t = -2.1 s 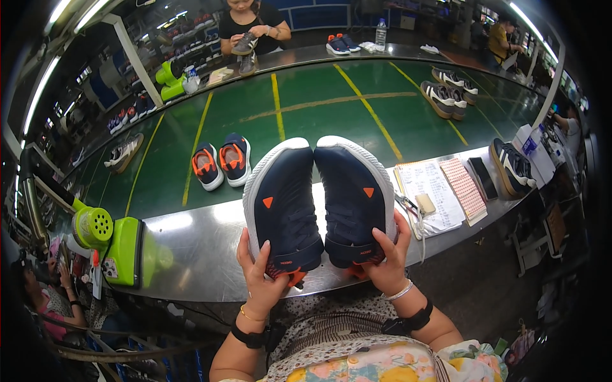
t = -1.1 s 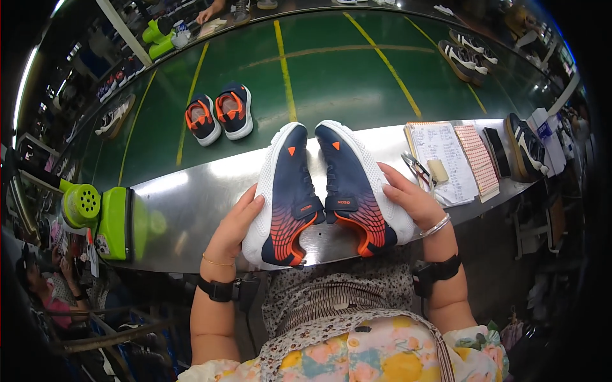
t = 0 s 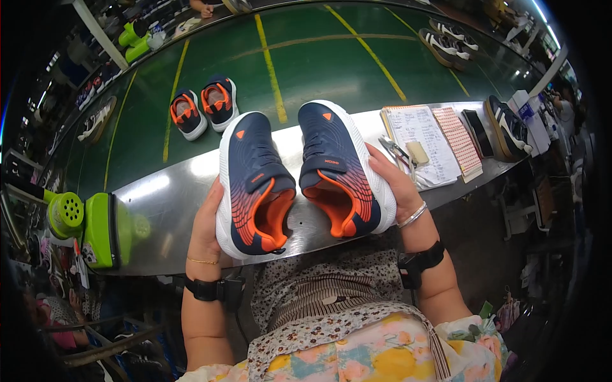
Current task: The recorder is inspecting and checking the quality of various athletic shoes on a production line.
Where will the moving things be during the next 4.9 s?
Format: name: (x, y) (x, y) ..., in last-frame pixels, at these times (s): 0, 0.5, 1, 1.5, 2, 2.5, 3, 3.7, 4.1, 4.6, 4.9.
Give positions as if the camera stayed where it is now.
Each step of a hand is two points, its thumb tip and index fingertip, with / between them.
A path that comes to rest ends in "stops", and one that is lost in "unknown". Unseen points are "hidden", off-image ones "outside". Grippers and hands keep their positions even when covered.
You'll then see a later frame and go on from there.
navy and orange sneaker (left foot): (254, 186) (259, 182) (276, 179) (273, 182) (275, 181) (366, 78) (307, 91) (348, 46) stops
navy and orange sneaker (right foot): (344, 170) (339, 164) (321, 163) (316, 162) (320, 153) (338, 144) (350, 65) (388, 49) stops
small navy and orange sneaker (left foot): (187, 115) (187, 115) (187, 115) (187, 115) (187, 115) (187, 115) (187, 115) (187, 115) (192, 115) (239, 193) (249, 194)
small navy and orange sneaker (right foot): (220, 103) (220, 103) (220, 103) (220, 103) (220, 103) (220, 103) (220, 103) (220, 103) (202, 89) (260, 169) (286, 175)
left hand: (221, 182)/(239, 171) (229, 182)/(255, 173) (246, 198)/(247, 173) (251, 201)/(251, 184) (242, 202)/(244, 188) (229, 225)/(231, 220) (239, 230)/(239, 227) (242, 232)/(240, 229) (234, 230)/(233, 228) (250, 224)/(236, 202) (254, 224)/(240, 198)
right hand: (370, 160)/(355, 146) (367, 152)/(344, 144) (352, 163)/(354, 144) (308, 196)/(305, 193) (306, 237)/(315, 206) (441, 137)/(393, 112) (359, 153)/(359, 113) (257, 114)/(236, 102) (221, 131)/(241, 123) (305, 223)/(299, 193) (314, 199)/(320, 170)

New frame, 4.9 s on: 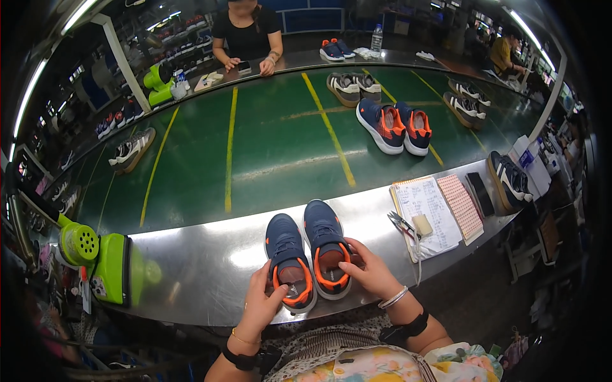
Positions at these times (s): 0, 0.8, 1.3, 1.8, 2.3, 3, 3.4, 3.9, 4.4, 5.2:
small navy and orange sneaker (left foot): (290, 263) (288, 259) (282, 259) (277, 258) (269, 248) (263, 251) (258, 252) (262, 261) (262, 264) (267, 252)
small navy and orange sneaker (right foot): (327, 248) (341, 250) (336, 251) (329, 250) (322, 240) (320, 242) (316, 243) (320, 254) (316, 255) (311, 245)
left hand: (284, 288)/(271, 263) (278, 285)/(282, 263) (268, 279)/(278, 263) (260, 278)/(271, 263) (272, 291)/(251, 255) (262, 294)/(252, 266) (254, 295)/(248, 267) (237, 264)/(238, 249) (244, 267)/(249, 252) (246, 255)/(263, 247)
right hand: (342, 266)/(346, 240) (357, 263)/(344, 248) (354, 269)/(343, 250) (346, 267)/(334, 251) (334, 284)/(340, 246) (334, 286)/(333, 256) (327, 288)/(324, 262) (341, 250)/(341, 231) (331, 258)/(329, 234) (330, 241)/(310, 238)

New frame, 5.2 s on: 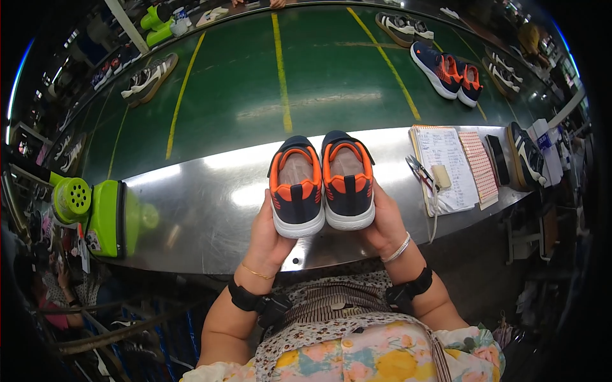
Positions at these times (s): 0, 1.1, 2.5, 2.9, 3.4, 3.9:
small navy and orange sneaker (left foot): (295, 187) (285, 178) (368, 132) (374, 125) (360, 129) hidden
small navy and orange sneaker (right foot): (347, 180) (340, 170) (338, 177) (336, 173) (327, 175) hidden
left hand: (273, 190)/(293, 181) (261, 191)/(281, 180) (273, 223)/(270, 209) (275, 232)/(274, 222) (276, 235)/(276, 225) (273, 235)/(275, 227)
right hand: (369, 177)/(347, 173) (366, 178)/(351, 161) (421, 187)/(385, 157) (427, 180)/(383, 156) (412, 174)/(365, 161) unknown

